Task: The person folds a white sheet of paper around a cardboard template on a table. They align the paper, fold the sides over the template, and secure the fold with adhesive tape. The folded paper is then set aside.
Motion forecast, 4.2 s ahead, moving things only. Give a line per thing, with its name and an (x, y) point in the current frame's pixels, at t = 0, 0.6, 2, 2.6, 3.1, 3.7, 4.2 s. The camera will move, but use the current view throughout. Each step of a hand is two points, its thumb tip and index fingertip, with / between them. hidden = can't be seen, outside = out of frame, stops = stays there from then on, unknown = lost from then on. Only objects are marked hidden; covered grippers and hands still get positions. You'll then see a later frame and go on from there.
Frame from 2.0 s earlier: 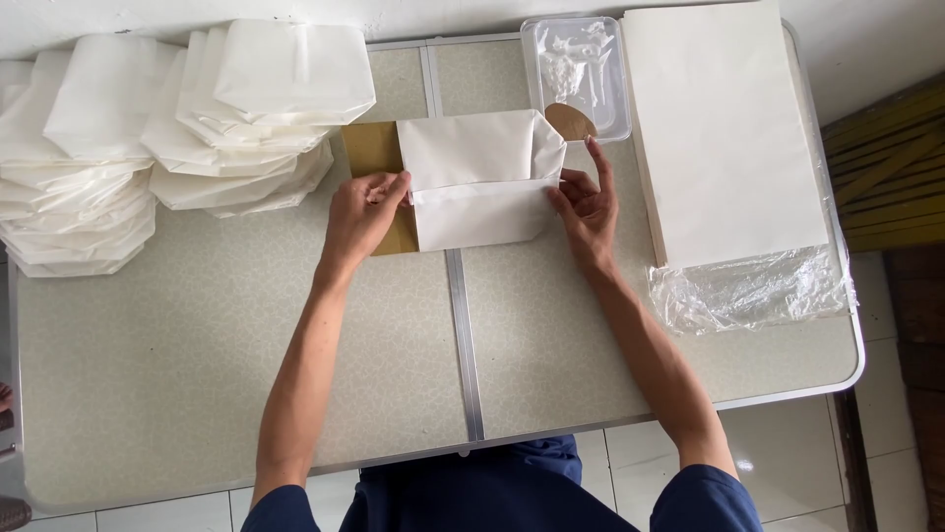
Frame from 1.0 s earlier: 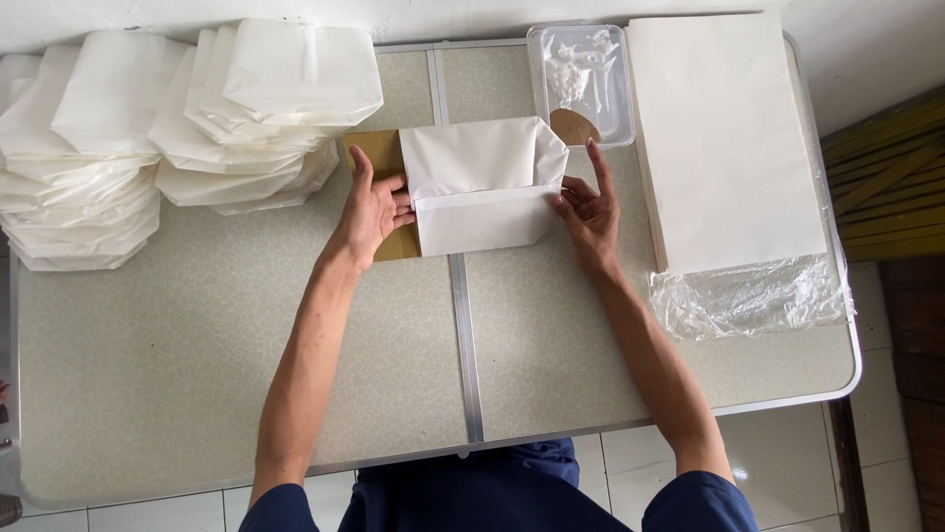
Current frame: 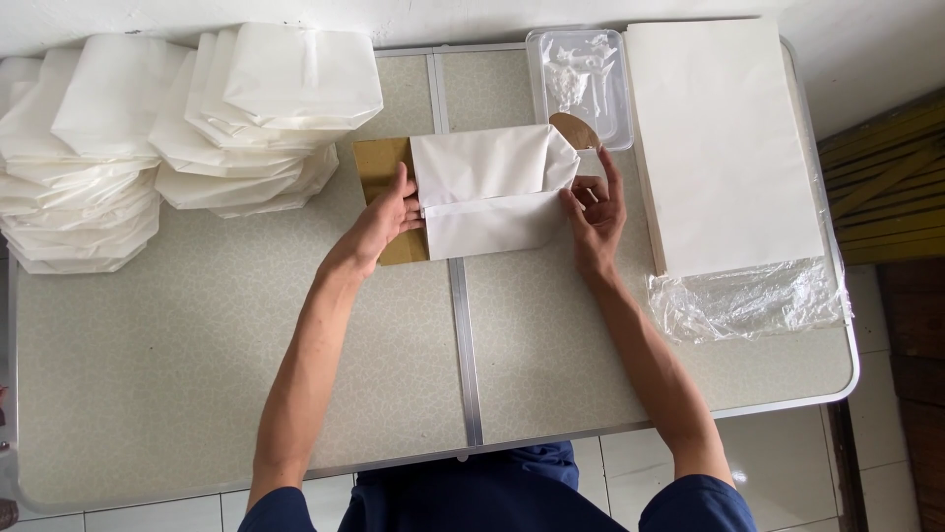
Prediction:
folded white paper bag: (492, 192) (497, 190) (475, 205) (498, 196) (501, 199) (620, 168) (546, 142)
yellow-brown cardboard template: (458, 195) (466, 194) (447, 207) (438, 202) (437, 203) (439, 193) (472, 225)
left hand: (400, 161)/(422, 184) (413, 168)/(349, 129) (397, 184)/(381, 184) (388, 174)/(371, 178) (395, 180)/(376, 181) (385, 181)/(372, 182) (430, 198)/(395, 161)
right hand: (566, 191)/(606, 150) (575, 192)/(619, 150) (550, 196)/(584, 152) (575, 186)/(607, 148) (564, 188)/(614, 144) (692, 159)/(761, 138) (592, 198)/(677, 155)

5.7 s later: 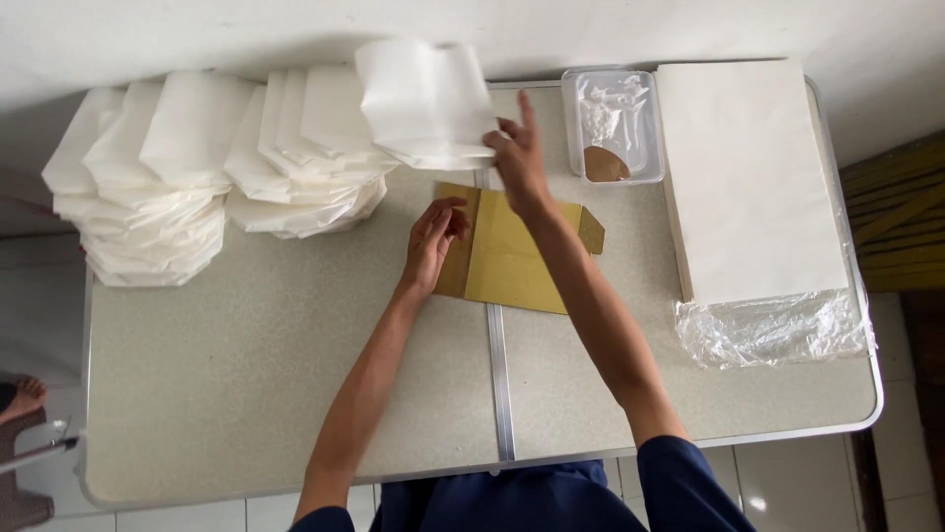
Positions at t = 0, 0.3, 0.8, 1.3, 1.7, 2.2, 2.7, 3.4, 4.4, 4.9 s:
folded white paper bag: (425, 103) (377, 99) (288, 101) stops
white paper sheet: (749, 177) (749, 177) (749, 177) (749, 177) (749, 177) (749, 177) (790, 184) (726, 247) (789, 163) (773, 188)
left hand: (449, 211)/(465, 202) (459, 213)/(473, 208) (453, 215)/(471, 210) (451, 218)/(475, 214) (524, 237)/(534, 235) (685, 226)/(686, 209) (697, 218)/(698, 199) (641, 232)/(638, 243) (722, 204)/(711, 181) (774, 199)/(739, 188)
right hand: (485, 137)/(524, 91) (424, 114)/(478, 87) (328, 137)/(402, 60) (342, 109)/(380, 56) (569, 137)/(568, 103) (686, 205)/(735, 159) (706, 208)/(736, 159) (649, 268)/(711, 196) (722, 184)/(766, 124) (754, 199)/(865, 172)

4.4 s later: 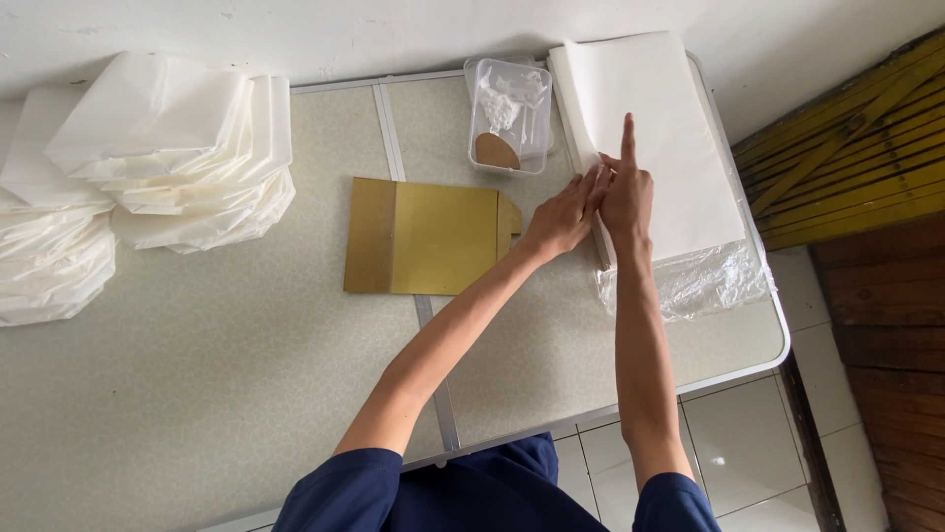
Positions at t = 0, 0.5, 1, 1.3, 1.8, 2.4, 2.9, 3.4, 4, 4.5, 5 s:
yellow-brown cardboard template: (431, 238) (431, 238) (431, 238) (431, 238) (431, 238) (431, 238) (433, 231) (428, 221) (535, 98) (439, 180) (429, 198)
white paper sheet: (653, 145) (636, 167) (613, 175) (547, 239) (426, 282) (419, 349) (423, 347) (429, 327) (425, 280) (441, 264) (433, 254)
left hand: (605, 188)/(599, 168) (641, 179)/(621, 173) (574, 164)/(567, 153) (502, 215)/(499, 211) (404, 224)/(401, 220) (404, 268)/(402, 273) (407, 269)/(405, 269) (411, 259)/(403, 252) (406, 210)/(390, 207) (352, 188)/(361, 153) (367, 223)/(356, 190)
right hand: (607, 170)/(633, 112) (628, 181)/(706, 147) (713, 195)/(762, 160) (638, 193)/(662, 147) (590, 156)/(584, 132) (495, 192)/(485, 195) (463, 223)/(461, 182) (471, 225)/(465, 161) (612, 151)/(651, 136) (512, 210)/(534, 178) (492, 212)/(490, 185)

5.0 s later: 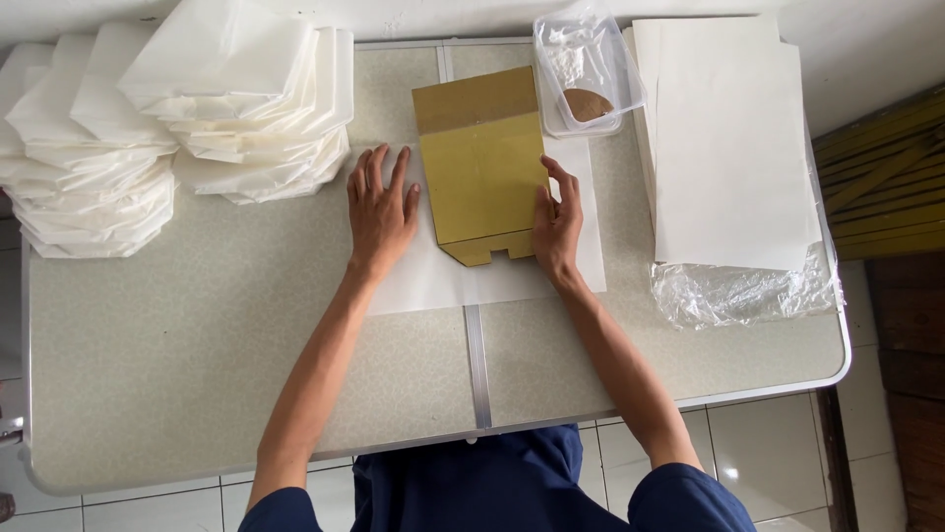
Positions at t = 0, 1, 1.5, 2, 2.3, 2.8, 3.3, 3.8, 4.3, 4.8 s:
right hand: (546, 188)/(547, 159) (534, 219)/(532, 165) (525, 210)/(533, 163) stops

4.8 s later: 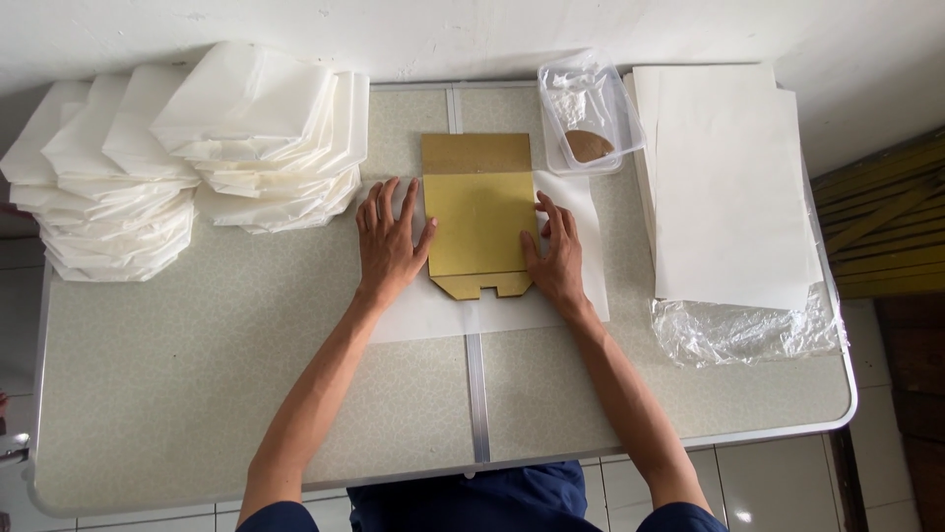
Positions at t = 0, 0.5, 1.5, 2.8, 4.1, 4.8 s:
left hand: (434, 222)/(416, 185) (434, 223)/(417, 186) (434, 220)/(416, 182) (433, 228)/(424, 194) (489, 281)/(486, 233) (488, 282)/(485, 234)
right hand: (528, 234)/(540, 196) (529, 235)/(545, 194) (529, 230)/(545, 190) (529, 239)/(543, 190) (574, 226)/(595, 187) (575, 225)/(613, 179)

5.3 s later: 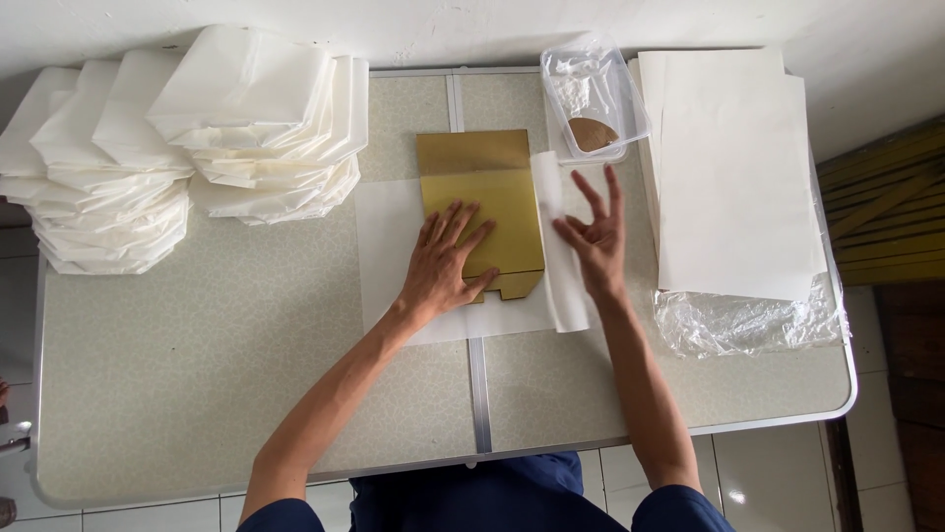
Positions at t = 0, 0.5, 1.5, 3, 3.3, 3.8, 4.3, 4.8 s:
white paper sheet: (472, 253) (456, 258) (454, 256) (450, 249) stops
left hand: (496, 271)/(492, 225) (491, 258)/(479, 206) (499, 271)/(487, 218) (497, 278)/(480, 198) (496, 279)/(478, 197) (489, 274)/(486, 214) (511, 264)/(512, 225) (513, 222)/(530, 205)
right hand: (560, 222)/(614, 169) (510, 248)/(527, 197) (534, 234)/(547, 187) (523, 243)/(537, 189) (523, 244)/(539, 188) (521, 243)/(537, 186) (518, 245)/(537, 186) (528, 241)/(549, 184)

